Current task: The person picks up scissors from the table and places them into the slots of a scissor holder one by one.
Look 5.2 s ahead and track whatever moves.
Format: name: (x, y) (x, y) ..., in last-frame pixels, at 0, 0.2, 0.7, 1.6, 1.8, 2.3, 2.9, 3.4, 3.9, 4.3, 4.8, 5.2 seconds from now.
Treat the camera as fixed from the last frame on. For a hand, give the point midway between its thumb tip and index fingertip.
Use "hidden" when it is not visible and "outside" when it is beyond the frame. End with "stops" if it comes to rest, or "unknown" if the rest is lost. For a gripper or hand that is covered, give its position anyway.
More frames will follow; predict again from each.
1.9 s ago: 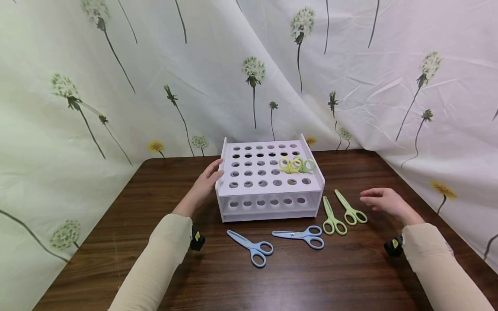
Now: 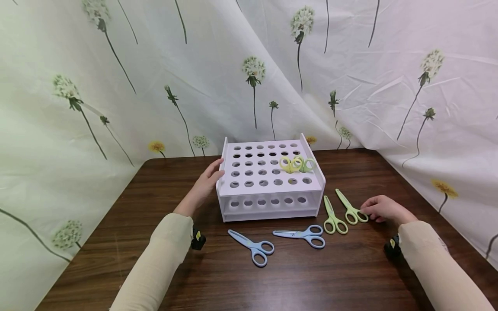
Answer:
light green scissors: (350, 208) (350, 208) (351, 208) (352, 207) (353, 206) (353, 198) (352, 185) (350, 179) (346, 172) (344, 169) (343, 166) (342, 165)
right hand: (351, 212) (351, 213) (350, 214) (352, 211) (352, 209) (352, 201) (351, 188) (348, 181) (345, 174) (343, 172) (340, 169) (337, 167)

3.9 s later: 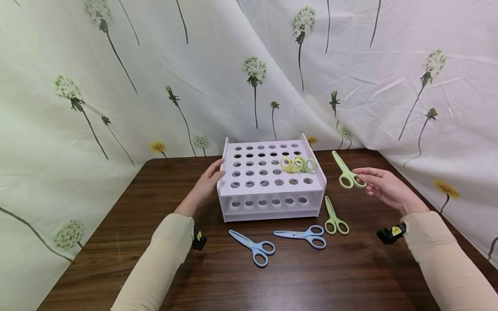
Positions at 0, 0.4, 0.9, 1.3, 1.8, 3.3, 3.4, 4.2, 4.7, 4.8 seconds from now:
light green scissors: (347, 173) (345, 169) (344, 166) (343, 165) (344, 164) (345, 163) (345, 163) (347, 156) (347, 145) (346, 144)
right hand: (346, 175) (344, 172) (341, 170) (338, 168) (339, 165) (340, 165) (339, 165) (340, 156) (346, 144) (346, 143)

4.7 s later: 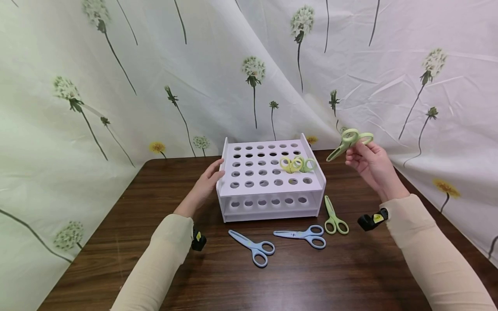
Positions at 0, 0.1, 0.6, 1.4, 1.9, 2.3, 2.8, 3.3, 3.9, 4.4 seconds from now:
light green scissors: (346, 144) (345, 143) (342, 142) (322, 137) (309, 139) (302, 140) (297, 141) (292, 143) (288, 146) (286, 148)
right hand: (345, 144) (345, 142) (341, 139) (323, 134) (309, 135) (303, 135) (296, 137) (291, 139) (284, 142) (280, 145)

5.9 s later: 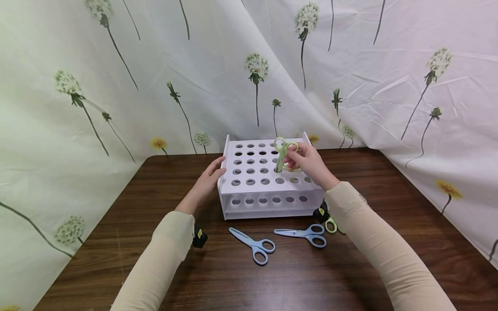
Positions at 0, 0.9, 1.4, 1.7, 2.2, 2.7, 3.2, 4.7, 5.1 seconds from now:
light green scissors: (282, 155) (280, 160) (280, 161) (279, 163) stops
right hand: (277, 152) (275, 157) (274, 159) (274, 162) (273, 164) (273, 164) (274, 164) (285, 155) (289, 154)

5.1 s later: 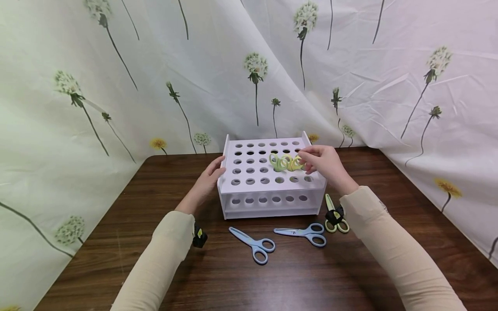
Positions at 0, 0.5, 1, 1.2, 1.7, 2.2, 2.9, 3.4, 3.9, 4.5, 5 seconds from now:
right hand: (288, 153) (293, 156) (300, 160) (302, 163) (307, 170) (314, 177) (327, 187) (329, 194) (333, 200) (333, 209) (333, 214)

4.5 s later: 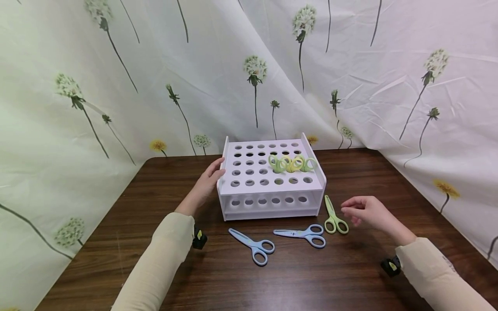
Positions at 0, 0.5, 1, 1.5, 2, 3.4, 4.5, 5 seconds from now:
light green scissors: (333, 217) (333, 217) (333, 217) (333, 217) (333, 216) (341, 199) (345, 175) (344, 163)
right hand: (332, 210) (332, 215) (331, 223) (331, 229) (334, 234) (341, 208) (348, 173) (347, 159)

